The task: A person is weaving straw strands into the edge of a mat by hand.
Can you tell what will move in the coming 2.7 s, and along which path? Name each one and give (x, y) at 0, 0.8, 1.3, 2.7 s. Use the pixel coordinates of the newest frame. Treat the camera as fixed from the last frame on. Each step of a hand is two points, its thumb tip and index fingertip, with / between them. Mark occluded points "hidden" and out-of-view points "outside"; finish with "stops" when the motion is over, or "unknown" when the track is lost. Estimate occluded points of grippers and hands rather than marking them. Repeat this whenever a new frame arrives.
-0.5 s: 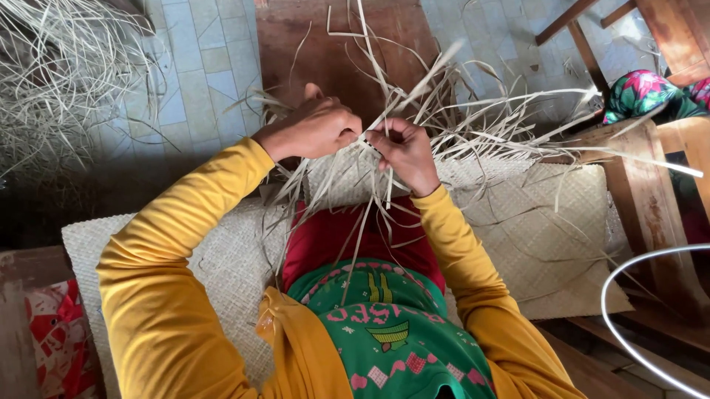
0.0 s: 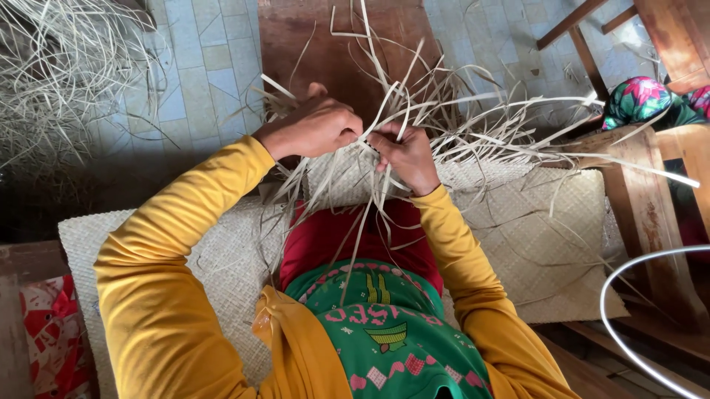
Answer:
right hand: (372, 141)/(371, 137) (348, 161)/(349, 152) (363, 162)/(359, 157) (378, 142)/(377, 138)

